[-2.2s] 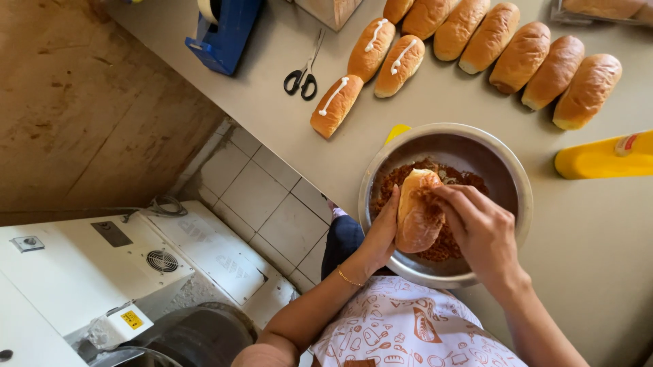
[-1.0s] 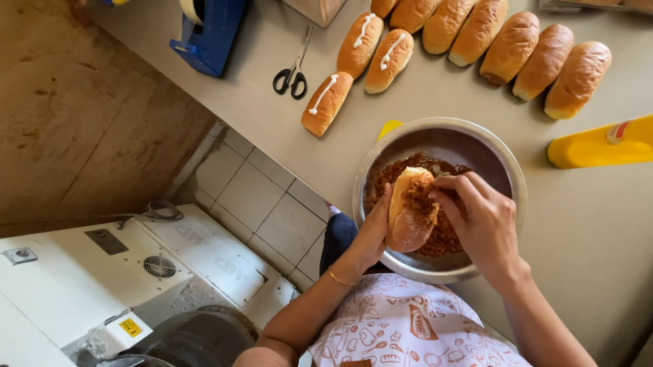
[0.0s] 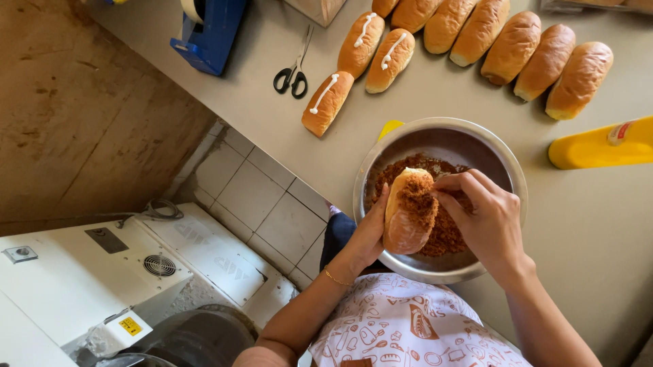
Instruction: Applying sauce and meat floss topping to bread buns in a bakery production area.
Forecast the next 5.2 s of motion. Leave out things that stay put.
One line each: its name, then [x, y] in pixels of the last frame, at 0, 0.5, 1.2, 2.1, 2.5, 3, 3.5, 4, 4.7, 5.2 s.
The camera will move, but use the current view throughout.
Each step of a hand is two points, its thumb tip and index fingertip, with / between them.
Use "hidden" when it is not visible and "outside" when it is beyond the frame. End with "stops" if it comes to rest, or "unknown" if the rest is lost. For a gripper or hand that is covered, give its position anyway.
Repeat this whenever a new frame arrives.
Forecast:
left hand: [387, 187]/[409, 185] [388, 187]/[408, 187] [391, 186]/[411, 186] [393, 183]/[408, 180] [396, 184]/[414, 181] [392, 183]/[411, 181] [394, 190]/[410, 186] [397, 185]/[424, 192] [378, 180]/[404, 188] [385, 178]/[413, 183]
right hand: [437, 197]/[436, 188] [436, 195]/[430, 183] [433, 193]/[424, 190] [427, 208]/[420, 201] [426, 200]/[421, 194] [423, 210]/[423, 196] [407, 203]/[430, 158] [410, 194]/[433, 147] [423, 235]/[420, 216] [430, 212]/[417, 200]

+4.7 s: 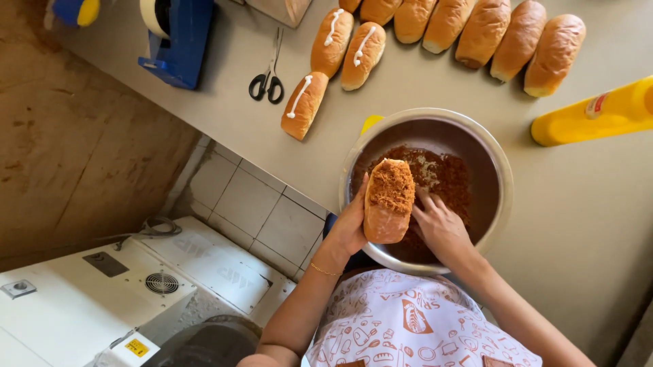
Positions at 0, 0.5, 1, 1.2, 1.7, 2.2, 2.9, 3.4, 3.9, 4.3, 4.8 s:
oblong bread bun with meat floss topping: [389, 201] [396, 198] [397, 194] [395, 192] [394, 193] [395, 191] [400, 192] [397, 189] [397, 189] [402, 192] [408, 198]
left hand: [365, 175]/[392, 180] [372, 172]/[401, 175] [372, 170]/[400, 172] [369, 167]/[398, 171] [367, 168]/[398, 173] [367, 167]/[395, 170] [372, 170]/[396, 171] [367, 167]/[394, 169] [367, 163]/[399, 169] [374, 164]/[401, 170] [383, 170]/[408, 175]
right hand: [416, 225]/[412, 207] [417, 204]/[404, 193] [410, 209]/[402, 203] [411, 209]/[405, 201] [417, 200]/[405, 192] [411, 202]/[398, 193] [405, 197]/[400, 192] [407, 204]/[397, 200] [400, 201]/[413, 181] [391, 212]/[421, 167] [397, 191]/[426, 141]

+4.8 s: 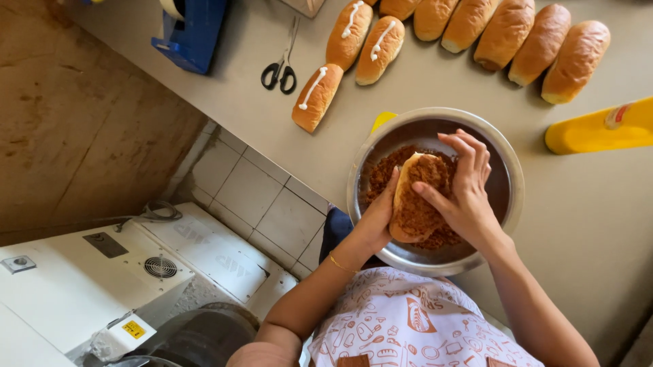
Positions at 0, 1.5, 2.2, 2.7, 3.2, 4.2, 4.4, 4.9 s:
oblong bread bun with meat floss topping: [419, 197] [410, 186] [413, 189] [415, 189] [414, 183] [413, 187] [415, 191] [415, 198]
left hand: [396, 167]/[420, 174] [383, 160]/[412, 168] [384, 161]/[417, 170] [387, 163]/[418, 170] [383, 160]/[413, 164] [383, 158]/[415, 166] [388, 163]/[416, 172] [391, 166]/[422, 176]
right hand: [411, 189]/[443, 139] [427, 212]/[424, 198] [445, 199]/[437, 190] [441, 205]/[433, 195] [421, 214]/[415, 203] [410, 218]/[448, 186] [403, 217]/[443, 179] [422, 193]/[457, 167]

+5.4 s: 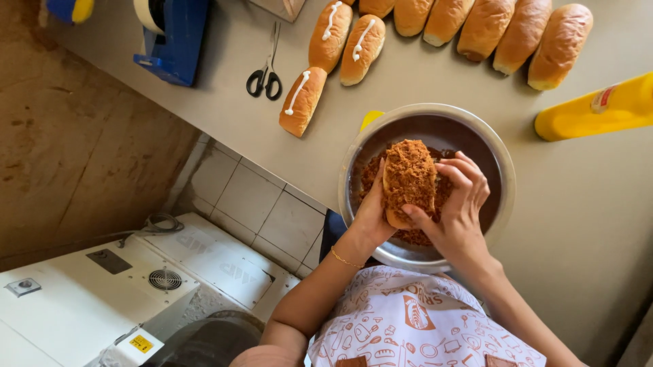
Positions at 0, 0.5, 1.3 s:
oblong bread bun with meat floss topping: [409, 185] [410, 187] [411, 201]
left hand: [380, 158]/[413, 165] [382, 157]/[413, 166] [389, 169]/[418, 177]
right hand: [402, 208]/[438, 165] [403, 203]/[445, 158] [437, 170]/[454, 141]

